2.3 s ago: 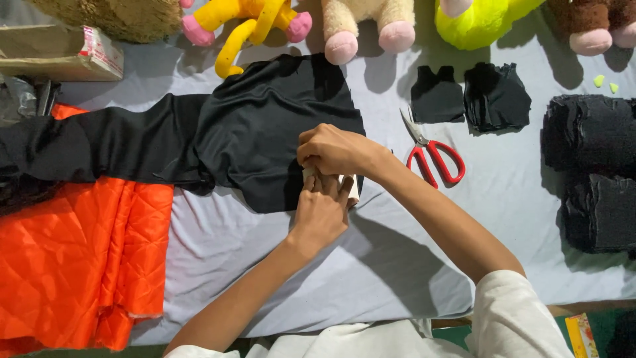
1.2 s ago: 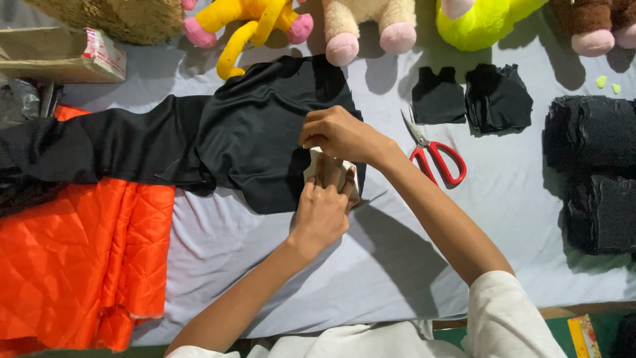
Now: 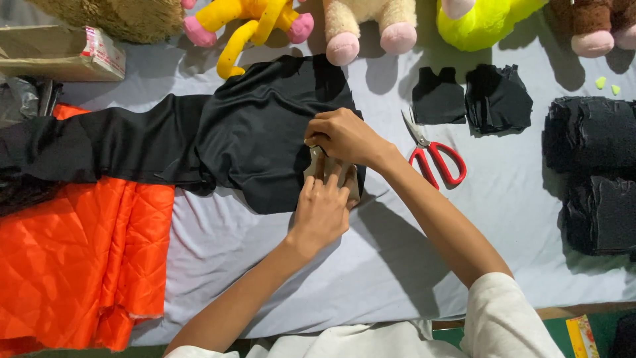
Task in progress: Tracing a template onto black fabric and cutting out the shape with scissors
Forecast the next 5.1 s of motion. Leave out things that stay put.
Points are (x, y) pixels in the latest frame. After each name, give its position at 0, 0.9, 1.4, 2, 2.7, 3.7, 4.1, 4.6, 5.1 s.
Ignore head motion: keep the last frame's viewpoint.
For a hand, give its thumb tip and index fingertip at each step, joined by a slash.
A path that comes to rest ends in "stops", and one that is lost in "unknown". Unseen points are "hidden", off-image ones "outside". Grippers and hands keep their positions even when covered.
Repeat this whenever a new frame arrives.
left hand: (338, 204)/(336, 204) (345, 210)/(346, 209) (345, 212)/(346, 210) (348, 207)/(351, 180) (346, 204)/(341, 209) (338, 211)/(335, 216) (341, 206)/(344, 194) (343, 212)/(342, 205) (344, 213)/(342, 194)
right hand: (311, 138)/(311, 141) (302, 166)/(306, 169) (298, 170)/(307, 173) (299, 173)/(307, 176) (298, 182)/(312, 185) (299, 201)/(305, 204) (297, 202)/(298, 209) (298, 190)/(305, 194) (298, 188)/(304, 192)

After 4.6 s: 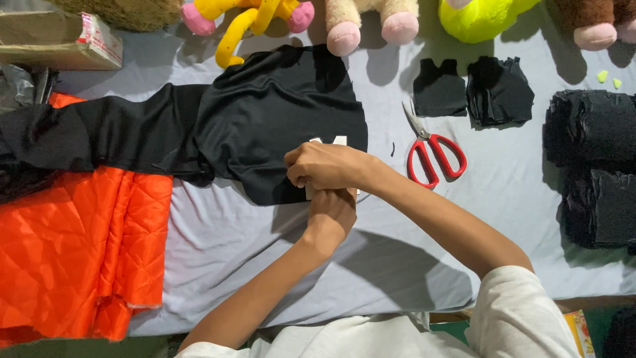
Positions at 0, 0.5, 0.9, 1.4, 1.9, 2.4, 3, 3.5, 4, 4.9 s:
left hand: (342, 205)/(342, 198) (344, 206)/(342, 187) (346, 205)/(344, 197) (343, 207)/(340, 204) (344, 206)/(342, 203) (345, 196)/(344, 192) (340, 202)/(336, 210) (337, 202)/(337, 198) (345, 201)/(345, 197) (352, 188)/(351, 163)
right hand: (298, 182)/(304, 186) (297, 180)/(304, 185) (300, 193)/(300, 198) (298, 192)/(301, 196) (301, 194)/(300, 198) (299, 160)/(300, 168) (297, 172)/(306, 180) (296, 188)/(300, 194) (295, 192)/(291, 197) (375, 109)/(383, 103)

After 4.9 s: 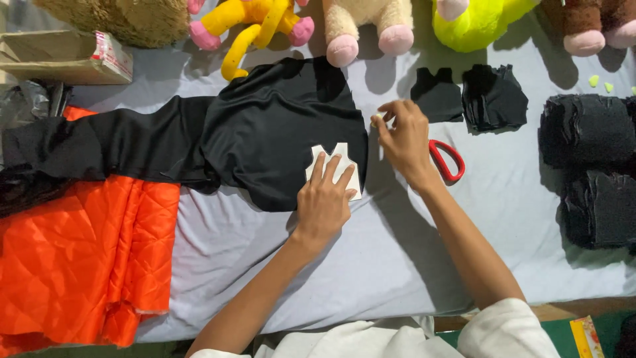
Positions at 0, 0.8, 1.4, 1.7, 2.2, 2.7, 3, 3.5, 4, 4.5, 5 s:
red-handled scissors: (441, 159) (441, 159) (441, 159) (441, 159) (441, 159) (441, 159) (427, 154) (428, 148) (402, 194) (389, 163) (391, 149)
white vest-shaped template: (333, 172) (343, 177) (387, 107) (375, 90) (373, 80) stops
left hand: (353, 192)/(351, 167) (308, 146)/(302, 136) (307, 150)/(307, 139) (305, 150)/(306, 138) (306, 150)/(307, 140) (303, 149)/(305, 139) (308, 147)/(307, 136) (340, 206)/(337, 193) (341, 178)/(337, 180) (344, 187)/(344, 186) (361, 164)/(360, 181)
right hand: (374, 115)/(381, 110) (358, 188)/(369, 156) (406, 115)/(412, 106) (391, 90)/(401, 81) (382, 87)/(396, 81) (401, 130)/(414, 124) (417, 168)/(436, 151) (430, 154)/(427, 137) (391, 196)/(388, 179) (358, 167)/(375, 153) (363, 159)/(383, 134)

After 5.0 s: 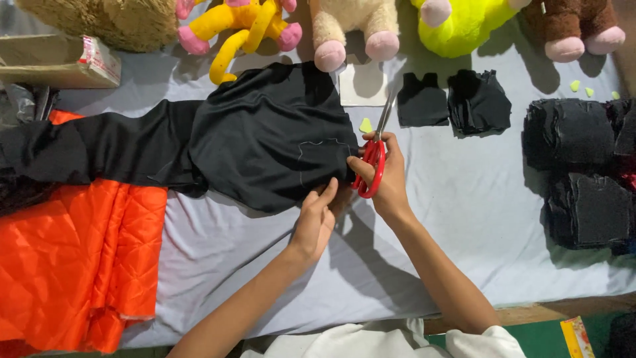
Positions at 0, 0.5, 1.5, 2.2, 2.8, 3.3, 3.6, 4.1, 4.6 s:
red-handled scissors: (375, 152) (377, 148) (360, 168) (339, 182) (344, 181) (344, 185) (345, 183) (351, 176) (346, 182)
left hand: (345, 166)/(345, 184) (329, 142)/(326, 138) (306, 163)/(301, 136) (297, 164)/(289, 147) (303, 149)/(302, 141) (303, 160)/(303, 154) (316, 167)/(311, 154) (304, 151)/(313, 175) (314, 160)/(311, 180)
right hand: (347, 162)/(367, 137) (350, 157)/(370, 134) (352, 168)/(345, 161) (330, 191)/(323, 185) (336, 187)/(328, 183) (340, 186)/(321, 191) (350, 188)/(321, 192) (346, 175)/(332, 186) (336, 190)/(326, 182)

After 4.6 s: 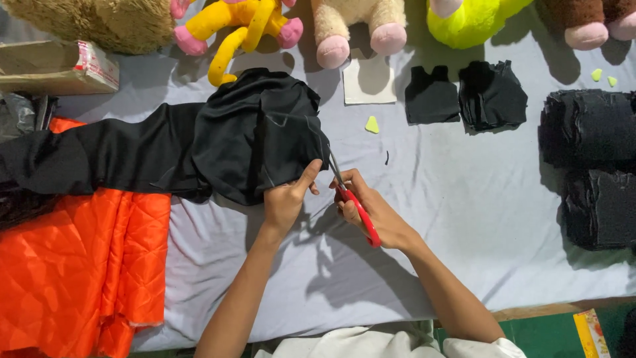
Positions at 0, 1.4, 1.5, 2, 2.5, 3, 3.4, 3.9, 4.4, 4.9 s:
left hand: (318, 167)/(315, 186) (318, 172)/(310, 154) (319, 171)/(308, 152) (319, 167)/(309, 152) (314, 172)/(303, 155) (321, 169)/(310, 150) (321, 172)/(311, 155) (319, 177)/(311, 163) (317, 177)/(309, 162) (318, 178)/(305, 160)
right hand: (341, 200)/(330, 189) (352, 207)/(326, 200) (353, 206)/(325, 199) (354, 203)/(328, 197) (352, 204)/(326, 197) (348, 206)/(325, 195) (345, 207)/(326, 196) (348, 207)/(325, 197) (342, 208)/(326, 198) (339, 208)/(328, 197)

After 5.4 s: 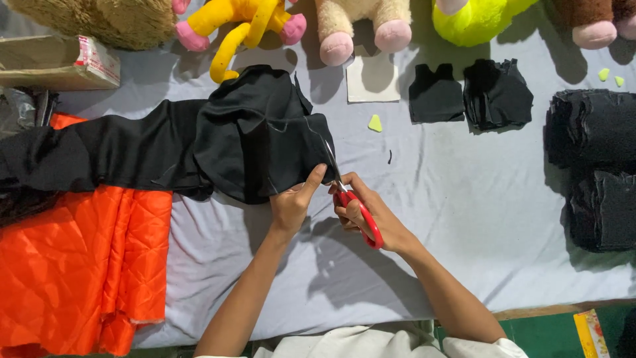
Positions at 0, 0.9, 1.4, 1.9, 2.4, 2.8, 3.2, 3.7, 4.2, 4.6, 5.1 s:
left hand: (320, 179)/(314, 169) (322, 168)/(318, 199) (325, 172)/(321, 202) (327, 172)/(323, 202) (328, 171)/(322, 205) (330, 174)/(325, 207) (330, 173)/(324, 207) (332, 175)/(325, 208) stops

